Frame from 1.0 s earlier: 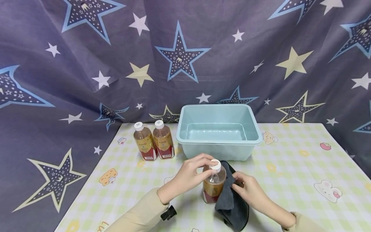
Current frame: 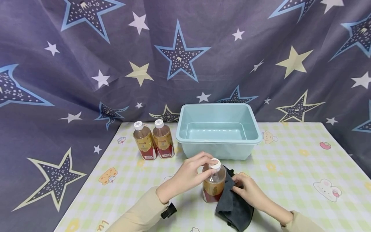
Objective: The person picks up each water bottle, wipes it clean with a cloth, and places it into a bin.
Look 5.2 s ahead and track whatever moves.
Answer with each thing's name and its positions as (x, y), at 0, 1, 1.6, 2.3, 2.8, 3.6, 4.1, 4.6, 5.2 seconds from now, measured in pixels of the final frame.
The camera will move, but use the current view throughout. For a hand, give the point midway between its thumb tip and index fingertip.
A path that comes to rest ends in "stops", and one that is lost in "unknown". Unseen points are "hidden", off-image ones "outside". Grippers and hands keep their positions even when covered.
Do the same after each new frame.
dark gray cloth: (234, 204) (239, 194) (239, 194) (238, 194) (237, 192) (235, 184) (232, 183) (231, 186) (233, 198)
right hand: (225, 184) (238, 181) (238, 180) (236, 180) (235, 179) (234, 172) (228, 169) (228, 173) (226, 181)

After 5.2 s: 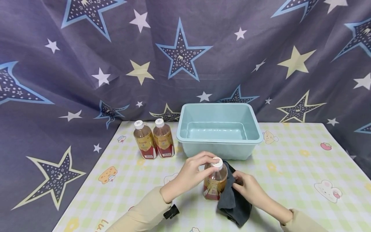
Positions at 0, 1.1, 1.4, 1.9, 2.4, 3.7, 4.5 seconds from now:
dark gray cloth: (234, 198) (232, 194) (232, 189) (233, 186) (232, 189) (235, 202) (233, 189)
right hand: (227, 181) (226, 178) (226, 173) (226, 172) (228, 174) (225, 183) (226, 172)

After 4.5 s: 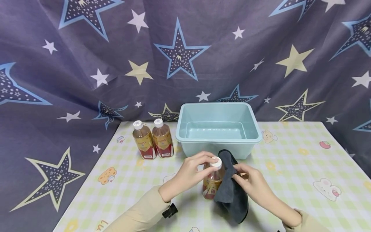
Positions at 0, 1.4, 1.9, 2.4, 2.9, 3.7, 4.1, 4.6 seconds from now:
tea bottle with white cap: (213, 180) (215, 180) (215, 180) (214, 180) (211, 173) (218, 137) (227, 120) (236, 113)
dark gray cloth: (232, 189) (234, 198) (234, 201) (235, 200) stops
left hand: (212, 166) (212, 166) (213, 166) (213, 166) (208, 156) (215, 112) (224, 93) (235, 88)
right hand: (225, 172) (226, 180) (224, 182) (226, 181) (229, 184) stops

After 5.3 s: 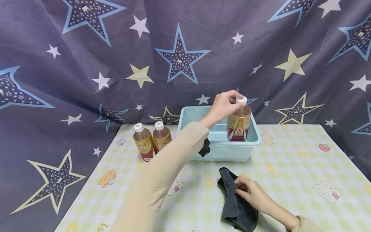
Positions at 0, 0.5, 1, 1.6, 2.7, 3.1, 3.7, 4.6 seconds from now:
tea bottle with white cap: (239, 121) (239, 128) (238, 133) stops
left hand: (239, 101) (238, 112) (237, 119) (237, 123) (225, 124) (208, 126) (176, 124) (160, 123)

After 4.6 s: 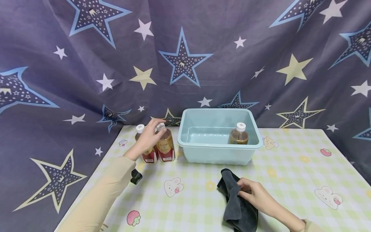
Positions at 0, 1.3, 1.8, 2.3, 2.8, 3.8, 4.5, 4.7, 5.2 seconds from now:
dark gray cloth: (238, 202) (239, 202) (239, 200) (238, 199) (238, 198) (237, 195) (235, 193) (234, 191) (229, 188)
tea bottle with white cap: (165, 143) (166, 147) (170, 153) (176, 160) (188, 167) (204, 178) (208, 181) stops
left hand: (162, 125) (160, 129) (164, 135) (171, 142) (184, 150) (203, 161) (207, 165) stops
right hand: (230, 189) (232, 187) (233, 186) (233, 185) (234, 184) (233, 180) (232, 178) (230, 176) (224, 172)

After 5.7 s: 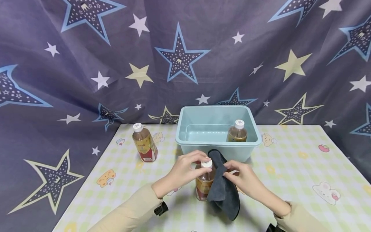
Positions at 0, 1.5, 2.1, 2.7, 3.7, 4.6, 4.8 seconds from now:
dark gray cloth: (224, 186) (227, 204) (227, 204) (225, 198) (223, 189) (226, 200) (227, 203)
right hand: (218, 170) (216, 185) (217, 186) (217, 181) (217, 173) (216, 183) (216, 185)

